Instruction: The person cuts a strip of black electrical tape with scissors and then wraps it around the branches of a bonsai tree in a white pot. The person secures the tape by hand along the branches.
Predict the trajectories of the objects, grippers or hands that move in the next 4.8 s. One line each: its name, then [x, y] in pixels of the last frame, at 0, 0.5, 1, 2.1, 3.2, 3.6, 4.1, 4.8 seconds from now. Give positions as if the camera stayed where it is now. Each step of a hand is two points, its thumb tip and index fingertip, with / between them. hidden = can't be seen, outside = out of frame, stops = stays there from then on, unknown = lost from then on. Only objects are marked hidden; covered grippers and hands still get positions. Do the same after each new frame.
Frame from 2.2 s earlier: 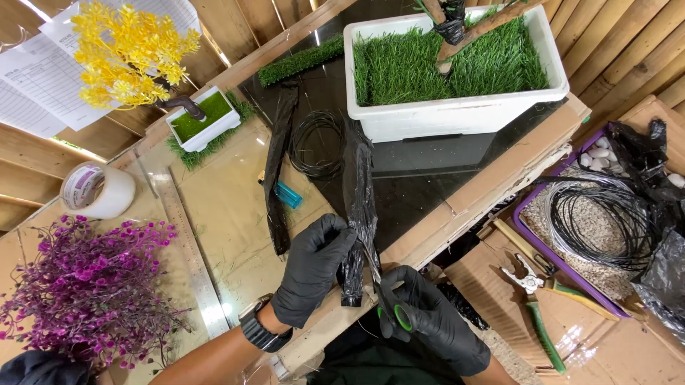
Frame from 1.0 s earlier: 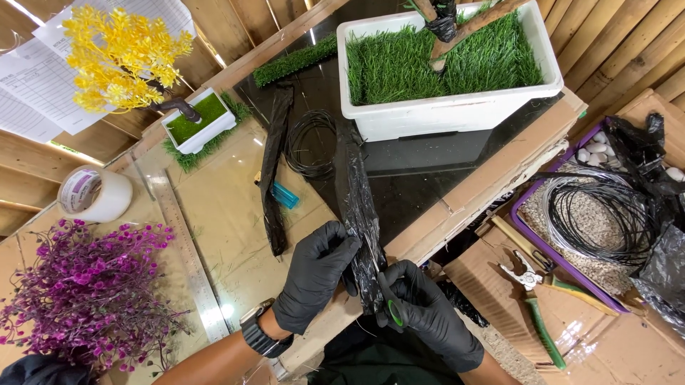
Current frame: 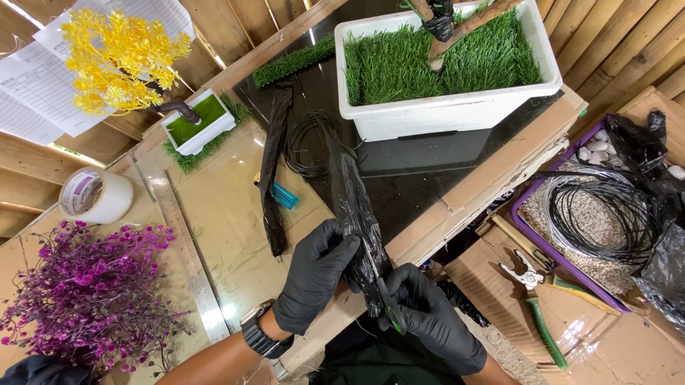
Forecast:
left hand: [356, 240]/[359, 234] [360, 244]/[366, 233] [362, 248]/[368, 238] [361, 246]/[366, 248] [346, 234]/[347, 223] [350, 240]/[349, 221] [355, 244]/[354, 221] [360, 250]/[362, 223]
right hand: [385, 299]/[391, 297] [384, 299]/[394, 302] [387, 306]/[396, 301] [389, 326]/[386, 295] [392, 313]/[377, 296] [390, 314]/[376, 297] [391, 313]/[377, 294] [383, 320]/[379, 293]

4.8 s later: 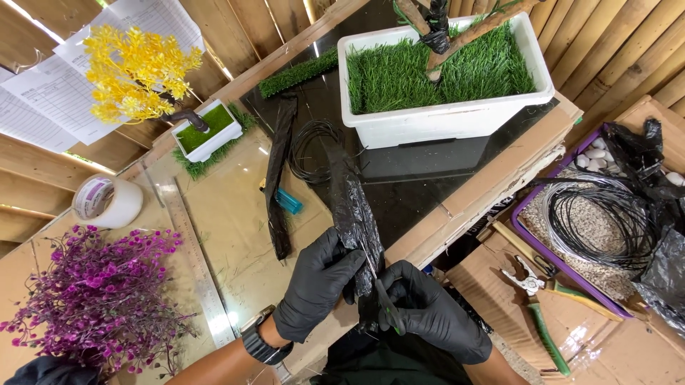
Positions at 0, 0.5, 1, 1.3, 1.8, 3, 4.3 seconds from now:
green-and-black-handled scissors: [381, 293] [388, 294] [386, 293] [388, 292] [397, 302] [381, 208] [381, 208]
wide black plastic tape strip: [354, 221] [362, 229] [371, 225] [373, 232] [353, 224] [338, 210] [372, 202]
left hand: [362, 252]/[364, 226] [379, 282]/[385, 240] [373, 272]/[385, 245] [372, 275]/[378, 252] [352, 253]/[352, 248] [331, 223]/[327, 219] [370, 215]/[365, 218]
right hand: [384, 319]/[380, 295] [396, 323]/[387, 296] [386, 324]/[406, 307] [392, 323]/[401, 307] [410, 340]/[409, 313] [336, 277]/[353, 252] [371, 267]/[381, 235]

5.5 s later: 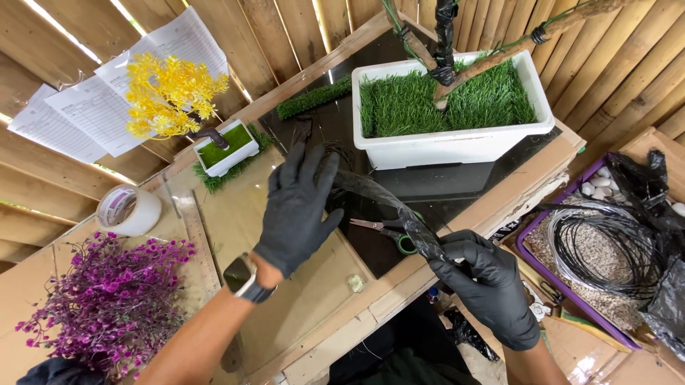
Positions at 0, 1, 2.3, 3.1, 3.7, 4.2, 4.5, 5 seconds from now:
wide black plastic tape strip: [394, 205] [385, 206] [358, 208] [368, 218] [374, 218] [362, 242] [357, 251] [349, 267]
left hand: [345, 210]/[334, 155] [291, 172]/[293, 171] [257, 172]/[263, 174] [271, 168]/[276, 160] [283, 180]/[285, 177] [409, 308]/[418, 290] [403, 314]/[408, 317] [379, 325]/[371, 308]
right hand: [433, 262]/[435, 260] [478, 245]/[479, 240] [460, 244]/[469, 241] [459, 269]/[468, 255] [455, 271]/[463, 253] [424, 304]/[434, 294] [406, 318]/[418, 307] [417, 255]/[416, 233]

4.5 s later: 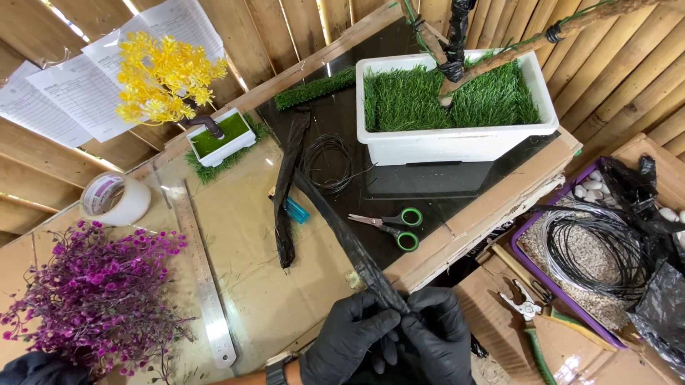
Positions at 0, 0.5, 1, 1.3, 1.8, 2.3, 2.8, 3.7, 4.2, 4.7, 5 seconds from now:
green-and-black-handled scissors: [386, 225] [386, 225] [395, 234] [409, 238] [434, 328] [426, 303] [428, 309] [415, 309] stops
wide black plastic tape strip: [353, 248] [343, 264] [359, 264] [358, 264] [361, 262] [359, 265] [364, 266] stops
left hand: [398, 313]/[402, 316] [372, 323]/[364, 305] [400, 319]/[423, 312] [398, 317]/[419, 308] [400, 322]/[389, 307] [396, 319]/[404, 299] [402, 325]/[388, 306] [408, 326]/[399, 298] [407, 331]/[397, 306] [410, 337]/[397, 315] [413, 337]/[404, 307]
right hand: [402, 318]/[415, 307] [414, 254]/[414, 233] [413, 240]/[405, 221] [421, 260]/[413, 237] [464, 336]/[430, 342] [437, 319]/[438, 286] [446, 333]/[438, 299] [427, 331]/[422, 306] [426, 317]/[423, 292] [425, 318]/[424, 289] [425, 320]/[415, 285]

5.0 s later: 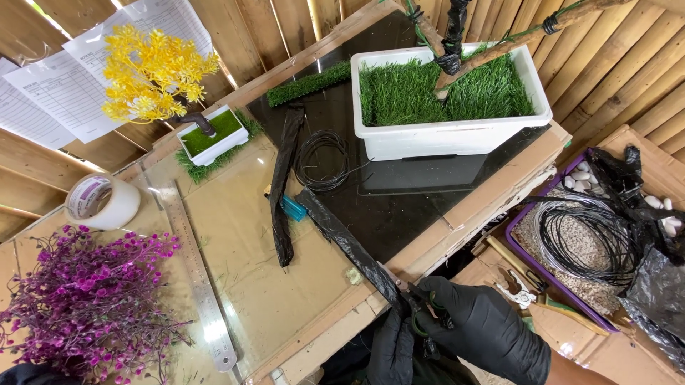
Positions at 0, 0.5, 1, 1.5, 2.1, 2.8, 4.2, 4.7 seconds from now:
green-and-black-handled scissors: [413, 296] [412, 294] [430, 306] [435, 312] [435, 313] [438, 313] [442, 317] [442, 291]
wide black plastic tape strip: [361, 259] [360, 261] [378, 273] [381, 275] [384, 281] [383, 286] [392, 299] [397, 271]
left hand: [411, 327]/[401, 298] [420, 327]/[402, 298] [376, 317]/[378, 284] [386, 294]/[375, 276] [396, 296]/[400, 279] [402, 303]/[402, 287] [412, 319]/[408, 299] [422, 298]/[429, 291]
right hand: [424, 310]/[412, 276] [418, 311]/[417, 286] [445, 327]/[433, 289] [448, 336]/[442, 299] [450, 341]/[445, 303] [452, 337]/[446, 299] [455, 335]/[443, 306] [454, 316]/[449, 282]

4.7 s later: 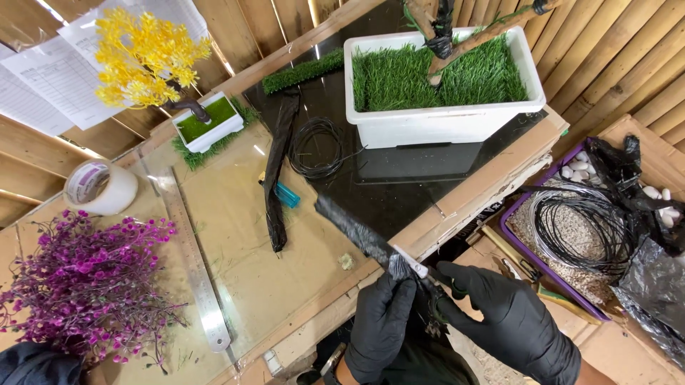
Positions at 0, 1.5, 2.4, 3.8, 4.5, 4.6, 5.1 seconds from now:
green-and-black-handled scissors: [430, 276] [433, 237] [439, 238] [442, 232] [442, 216] [441, 212] [439, 133]
wide black plastic tape strip: [387, 257] [393, 201] [402, 205] [413, 215] [418, 213] [418, 213] [421, 219]
left hand: [411, 283]/[418, 276] [406, 222]/[403, 209] [417, 239]/[405, 216] [427, 257]/[422, 235] [436, 259]/[440, 249] [436, 261]/[437, 250] [428, 261]/[434, 253]
right hand: [441, 300]/[437, 266] [443, 264]/[450, 230] [450, 266]/[451, 232] [452, 261]/[457, 226] [451, 250]/[457, 212] [450, 246]/[455, 210] [446, 166]/[467, 122]

